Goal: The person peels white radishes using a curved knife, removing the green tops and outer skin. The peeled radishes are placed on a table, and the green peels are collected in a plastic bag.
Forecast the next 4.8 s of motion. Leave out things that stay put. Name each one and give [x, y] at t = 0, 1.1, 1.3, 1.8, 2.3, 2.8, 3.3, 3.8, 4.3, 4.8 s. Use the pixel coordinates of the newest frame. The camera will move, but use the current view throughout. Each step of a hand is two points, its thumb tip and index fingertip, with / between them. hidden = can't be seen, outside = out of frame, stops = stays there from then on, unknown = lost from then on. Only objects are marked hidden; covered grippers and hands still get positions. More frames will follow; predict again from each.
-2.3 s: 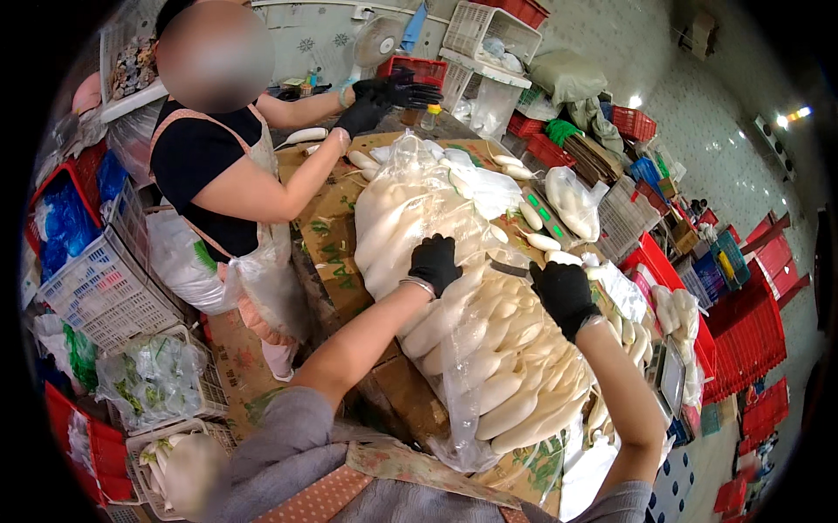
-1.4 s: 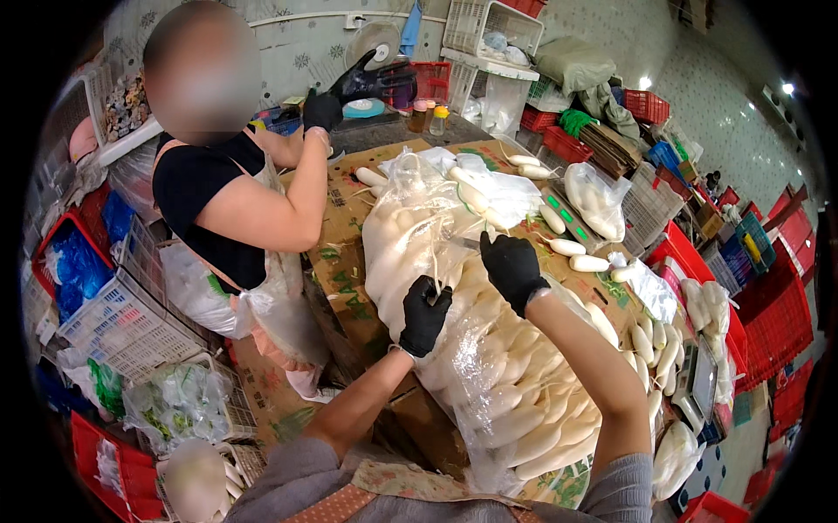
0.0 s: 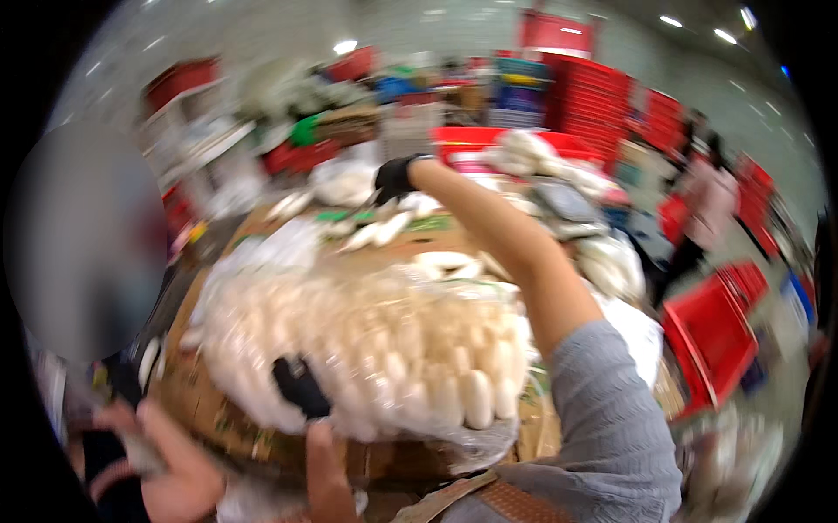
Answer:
curved knife: [363, 207] [491, 334] [490, 348] [524, 375] [604, 379] [570, 375] [563, 374] [533, 417] [542, 407] [525, 411]
white radish: hidden hidden hidden hidden hidden [541, 400] [583, 400] [529, 438] [538, 434] [541, 448]
left hand: [297, 357]/[282, 358] [533, 425]/[528, 396] [517, 443]/[513, 410] [496, 464]/[501, 457] [541, 438]/[537, 418] [532, 415]/[523, 393] [555, 437]/[549, 415] [506, 451]/[516, 440] [538, 463]/[500, 447] [531, 482]/[493, 466]
right hand: [379, 210]/[384, 197] [540, 339]/[539, 324] [522, 360]/[519, 346] [541, 385]/[538, 371] [611, 385]/[617, 368] [590, 381]/[588, 371] [579, 409]/[563, 404] [550, 445]/[532, 444] [569, 405]/[565, 393] [547, 409]/[543, 399]

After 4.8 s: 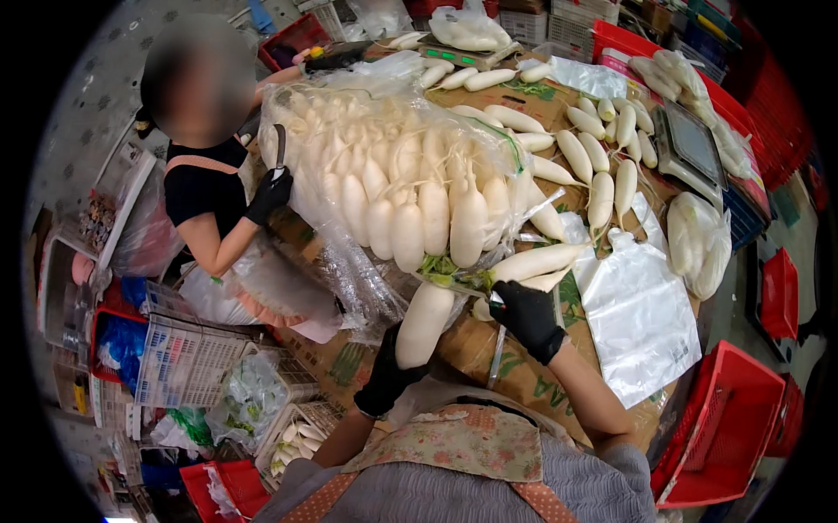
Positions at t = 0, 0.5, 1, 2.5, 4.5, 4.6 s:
curved knife: [469, 290] [521, 291] [597, 199] [418, 272] [425, 283] [429, 290]
white radish: [424, 324] [489, 320] [601, 156] hidden hidden hidden
white radish: [534, 263] [534, 263] [538, 256] [372, 296] [575, 161] [575, 161]
white radish: [540, 282] [540, 282] [540, 282] [540, 282] [390, 295] [388, 296]
left hand: [429, 367]/[408, 322] [453, 346]/[463, 308] [529, 270]/[523, 247] [369, 287]/[380, 277] [387, 294]/[404, 276] [385, 294]/[402, 276]
right hand: [493, 308]/[496, 294] [512, 331]/[518, 303] [574, 235]/[569, 227] [440, 308]/[449, 291] [451, 319]/[456, 303] [453, 320]/[457, 305]

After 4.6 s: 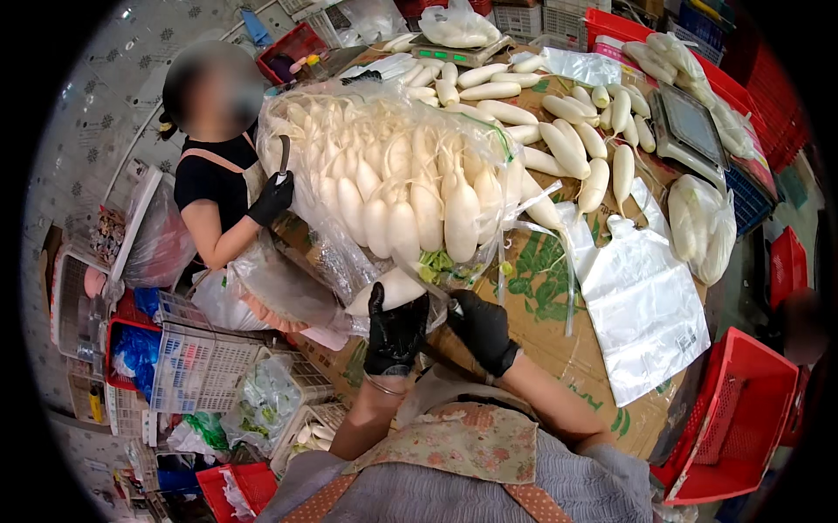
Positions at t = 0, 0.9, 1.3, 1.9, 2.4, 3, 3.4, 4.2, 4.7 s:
curved knife: [427, 285] [603, 159] [523, 267] [415, 279] [459, 275] [629, 174] [498, 262] [419, 287] [516, 274]
white radish: [388, 292] [577, 139] [566, 153] stops
white radish: [461, 222] [463, 209] [429, 269] [381, 297] [344, 275] [599, 139] [658, 212] stops
white radish: [405, 231] [405, 231] [405, 231] [405, 231] [405, 231] [401, 222] [408, 270] [385, 301] [439, 277]
left hand: [384, 290]/[400, 272] [476, 232]/[444, 206] [445, 275]/[422, 262] [370, 304]/[383, 287] [338, 281]/[343, 268] [419, 236]/[385, 217] [427, 272]/[399, 256] [361, 291]/[387, 280] [433, 289]/[437, 272]
right hand: [451, 314]/[455, 298] [571, 185]/[574, 175] [506, 284]/[518, 268] [438, 314]/[443, 295] [461, 325]/[459, 305] [595, 188]/[587, 180] [490, 297]/[493, 284] [456, 308]/[459, 293] [494, 315]/[494, 287]

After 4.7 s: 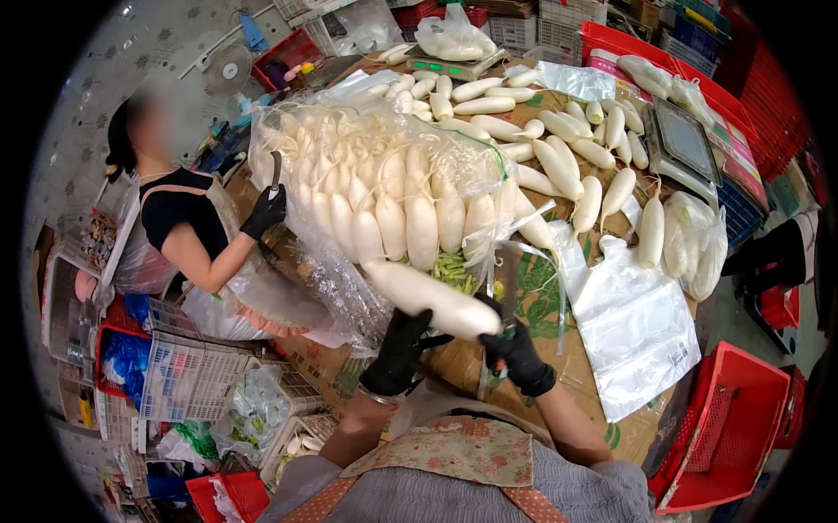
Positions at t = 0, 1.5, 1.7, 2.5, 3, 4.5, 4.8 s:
curved knife: [508, 294] [499, 283] [516, 293] [503, 294] [560, 268] [527, 232] [536, 249]
white radish: [432, 299] [588, 153] [588, 153] [588, 153] [588, 153] hidden hidden
white radish: [368, 237] [368, 237] [368, 237] [381, 313] [509, 288] [588, 148] [588, 148]
left hand: [426, 309]/[430, 291] [473, 338]/[464, 308] [462, 353]/[454, 319] [401, 347]/[372, 316] [471, 288]/[498, 263] [412, 329]/[417, 321] [450, 328]/[448, 313]
right hand: [487, 335]/[486, 307] [503, 302]/[509, 284] [514, 310]/[520, 294] [503, 309]/[505, 294] [547, 296]/[545, 297] [504, 283]/[508, 269] [508, 286]/[512, 273]

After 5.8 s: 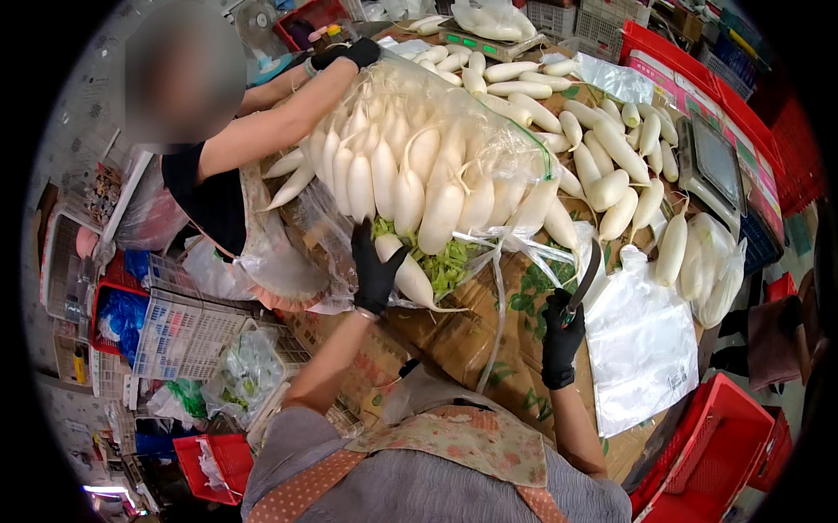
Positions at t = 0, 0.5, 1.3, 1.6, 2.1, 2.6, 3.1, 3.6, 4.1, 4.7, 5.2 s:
curved knife: [587, 278] [539, 272] [438, 265] [447, 288] [487, 273] [681, 241] [691, 235] [606, 176] [422, 247] [460, 236] [471, 260]
white radish: [406, 271] [375, 276] [385, 290] [390, 322] [438, 320] [602, 220] [610, 243] [606, 161] [614, 159] stops
white radish: hidden [443, 216] [443, 216] [443, 216] [443, 216] [442, 215] [447, 220] [358, 243] [383, 267] [392, 277] [440, 284]
left hand: [409, 254]/[374, 223] [365, 273]/[382, 268] [392, 320]/[371, 271] [374, 340]/[372, 305] [423, 350]/[426, 295] [430, 222]/[417, 196] [453, 241]/[429, 211] [351, 237]/[368, 225] [356, 256]/[391, 246] [376, 262]/[398, 254] [446, 314]/[433, 266]
right hand: [553, 303]/[560, 291] [512, 309]/[516, 295] [452, 286]/[452, 269] [466, 305]/[466, 289] [489, 319]/[488, 296] [624, 251]/[644, 236] [624, 247]/[652, 229] [579, 209]/[591, 193] [439, 286]/[447, 272] [474, 267]/[479, 269] [499, 293]/[503, 276]

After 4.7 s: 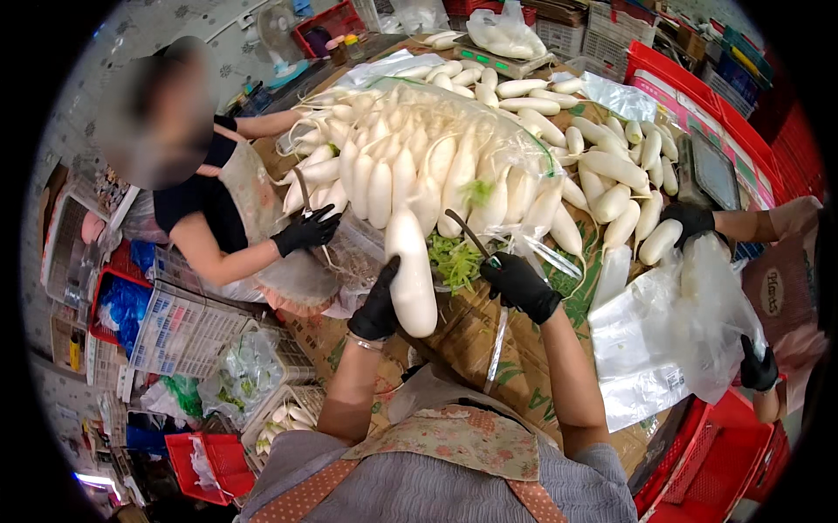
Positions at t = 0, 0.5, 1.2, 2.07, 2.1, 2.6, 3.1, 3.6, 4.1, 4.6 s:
curved knife: [473, 239] [484, 260] [557, 276] [552, 257] [551, 250] [445, 247] [499, 308] [588, 294] [676, 187] [599, 222]
white radish: [410, 272] [456, 279] [514, 291] [629, 167] [629, 167] [629, 167] hidden hidden hidden hidden
white radish: hidden [430, 209] [430, 209] [454, 247] [441, 247] [398, 257] [346, 229] [538, 268] [632, 171] [627, 164]
left hand: [394, 258]/[413, 253] [458, 311]/[447, 265] [490, 302]/[501, 262] [464, 257]/[445, 233] [450, 252]/[431, 233] [361, 256]/[386, 246] [354, 244]/[360, 231] [461, 228]/[465, 219] [481, 274]/[483, 257] [542, 197]/[530, 165]
right hand: [485, 269]/[489, 272] [510, 291]/[514, 276] [535, 305]/[535, 301] [548, 281]/[563, 263] [544, 283]/[560, 263] [457, 287]/[465, 269] [494, 326]/[502, 312] [564, 304]/[564, 300] [647, 195]/[644, 197] [575, 255]/[578, 241]

